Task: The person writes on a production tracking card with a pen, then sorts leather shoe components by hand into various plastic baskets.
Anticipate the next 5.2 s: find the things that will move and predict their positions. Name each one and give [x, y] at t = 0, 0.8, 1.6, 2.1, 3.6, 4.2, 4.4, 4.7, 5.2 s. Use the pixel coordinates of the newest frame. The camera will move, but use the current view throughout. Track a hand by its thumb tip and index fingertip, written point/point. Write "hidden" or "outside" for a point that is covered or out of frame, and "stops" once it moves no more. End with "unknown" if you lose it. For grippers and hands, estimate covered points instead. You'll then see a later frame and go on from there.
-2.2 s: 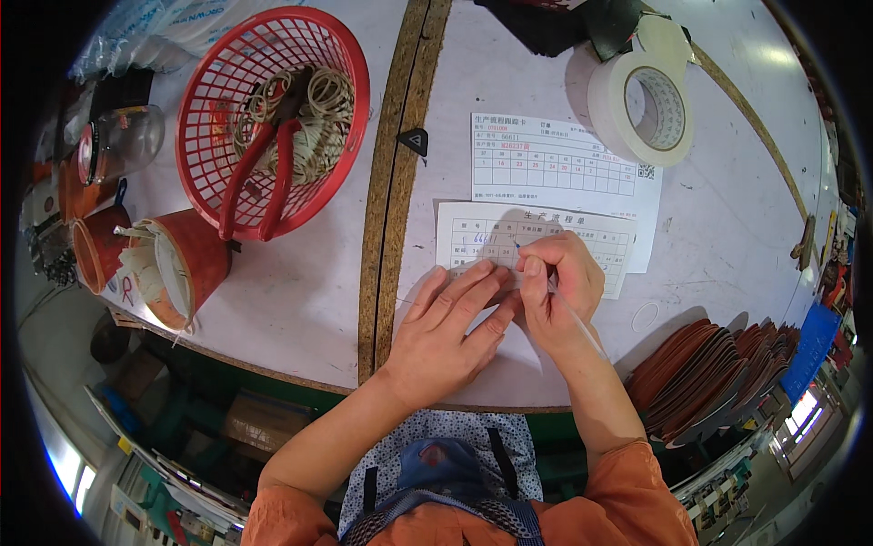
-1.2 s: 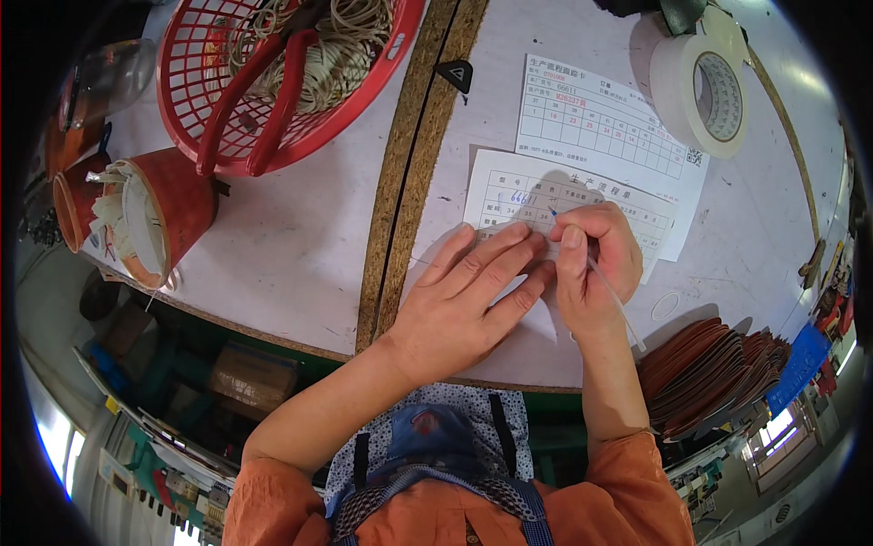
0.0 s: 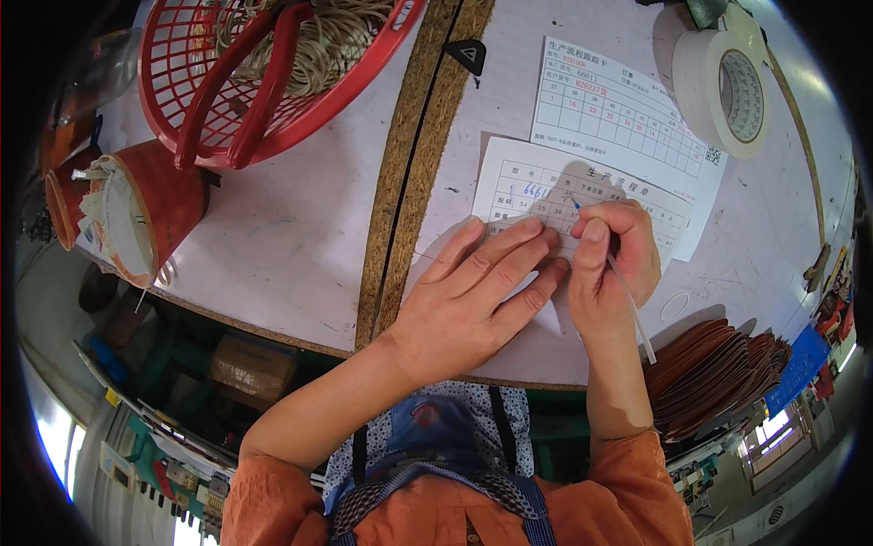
white production tracking card: [581, 203] [581, 203] [581, 203] [593, 216] [701, 453] [700, 444] [724, 440] [744, 434] [754, 422]
thin white pen: [619, 277] [623, 279] [644, 285] [676, 226] hidden hidden hidden hidden hidden
right hand: [589, 218]/[592, 216] [591, 222]/[591, 222] [614, 232]/[609, 226] [697, 249]/[713, 221] [681, 467]/[689, 452] [684, 457]/[686, 452] [709, 453]/[711, 448] [731, 447]/[732, 443] [746, 434]/[746, 430]

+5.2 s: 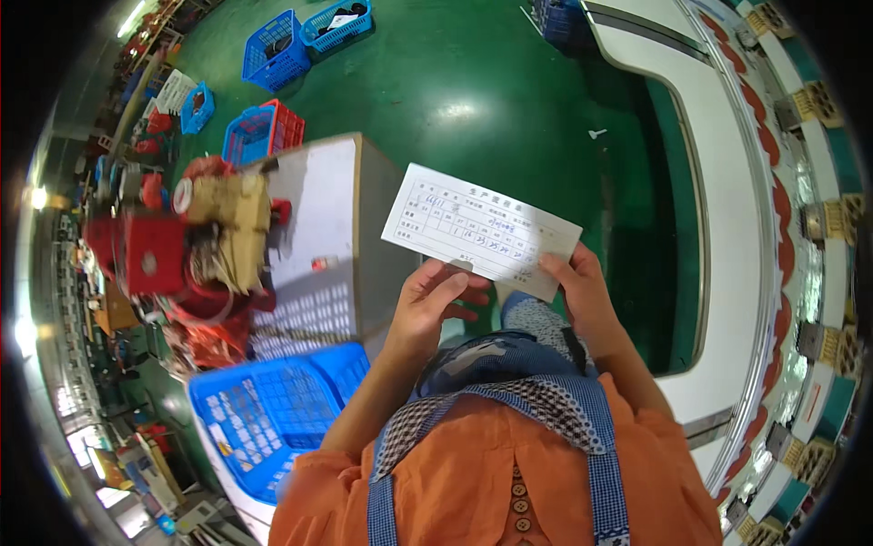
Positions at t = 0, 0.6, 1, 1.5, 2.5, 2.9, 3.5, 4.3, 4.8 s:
white production tracking card: [480, 231] [369, 14] outside outside outside outside outside outside outside
left hand: [460, 281]/[471, 271] [376, 14]/[381, 18] outside outside outside outside outside outside outside
right hand: [544, 260]/[534, 245] [473, 54]/[465, 60] outside outside outside outside outside outside outside

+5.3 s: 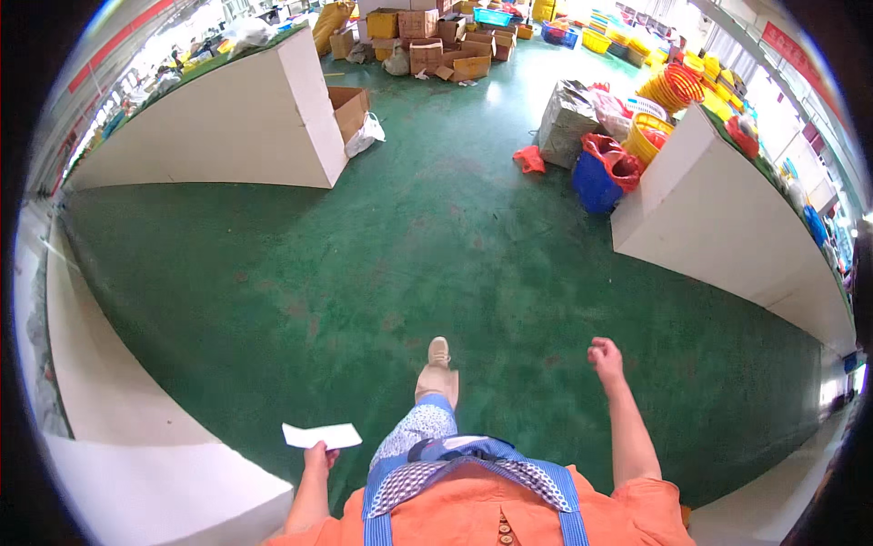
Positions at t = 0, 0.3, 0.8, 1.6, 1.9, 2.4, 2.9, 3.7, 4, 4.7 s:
white production tracking card: [321, 435] [349, 299] [457, 74] [493, 46] [500, 38] [545, 30] [577, 34] [623, 41] [613, 39] [652, 55]
left hand: [323, 443]/[326, 441] [351, 305]/[354, 298] [459, 77]/[460, 82] [488, 47]/[489, 49] [496, 39]/[496, 40] [538, 29]/[538, 30] [573, 33]/[573, 35] [620, 40]/[620, 42] [612, 39]/[612, 40] [650, 53]/[650, 54]
right hand: [591, 353]/[590, 344] [562, 345]/[559, 343] [553, 186]/[555, 190] [538, 127]/[538, 133] [557, 82]/[558, 83] outside [609, 5]/outside [636, 15]/[637, 12] unknown

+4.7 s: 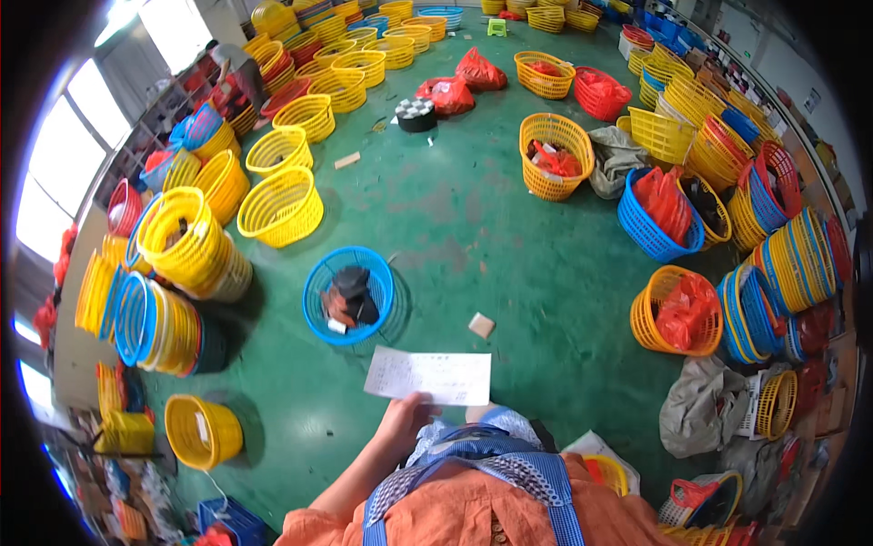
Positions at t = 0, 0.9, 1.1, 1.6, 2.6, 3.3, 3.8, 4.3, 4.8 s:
white production tracking card: [428, 375] [465, 106] [449, 95] [489, 41] [505, 19] [535, 10] [540, 11] [586, 11] [582, 8]
left hand: [423, 393]/[430, 394] [459, 110]/[462, 115] [444, 97]/[446, 102] [485, 42]/[486, 46] [502, 18]/[503, 21] [532, 8]/[534, 12] [538, 10]/[539, 13] [582, 9]/[584, 12] [581, 8]/[581, 10]
right hand: [561, 444]/[561, 432] [546, 269]/[547, 271] [545, 157]/[546, 157] [553, 132]/[554, 132] [532, 49]/[532, 50] [551, 79]/[551, 82] [581, 51]/[582, 53] [587, 59]/[588, 62] [623, 43]/[624, 44]

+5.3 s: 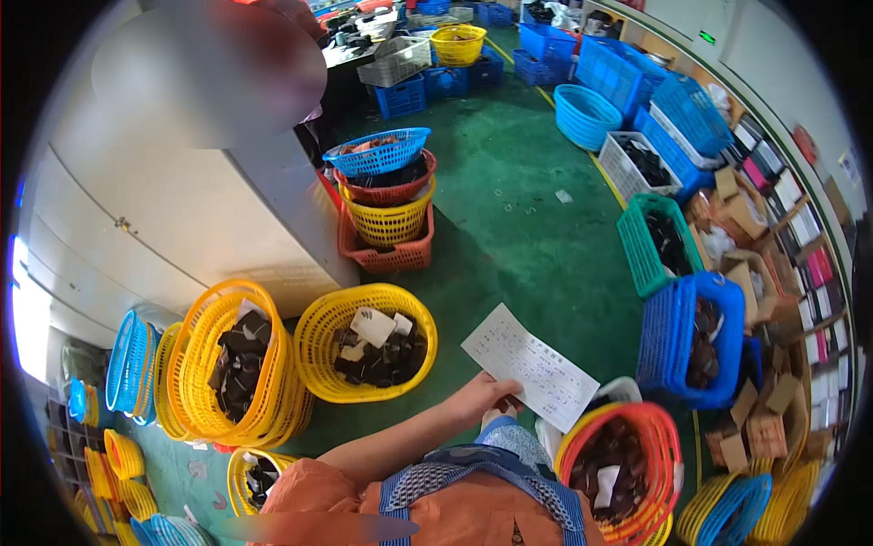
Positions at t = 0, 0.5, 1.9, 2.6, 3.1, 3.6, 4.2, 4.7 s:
white production tracking card: [529, 369] [463, 213] [402, 103] [401, 93] [371, 95] [323, 124] [333, 118] [326, 124]
left hand: [516, 386]/[524, 386] [462, 226]/[467, 229] [411, 101]/[411, 105] [408, 90]/[409, 92] [375, 91]/[376, 95] [327, 118]/[329, 123] [331, 113]/[334, 114] [322, 117]/[330, 121]
right hand: [580, 485]/[580, 482] [631, 241]/[629, 237] [475, 102]/[471, 105] [439, 99]/[435, 105] [394, 123]/[394, 128] [342, 132]/[342, 136] [283, 218]/[287, 221] [269, 209]/[271, 210]

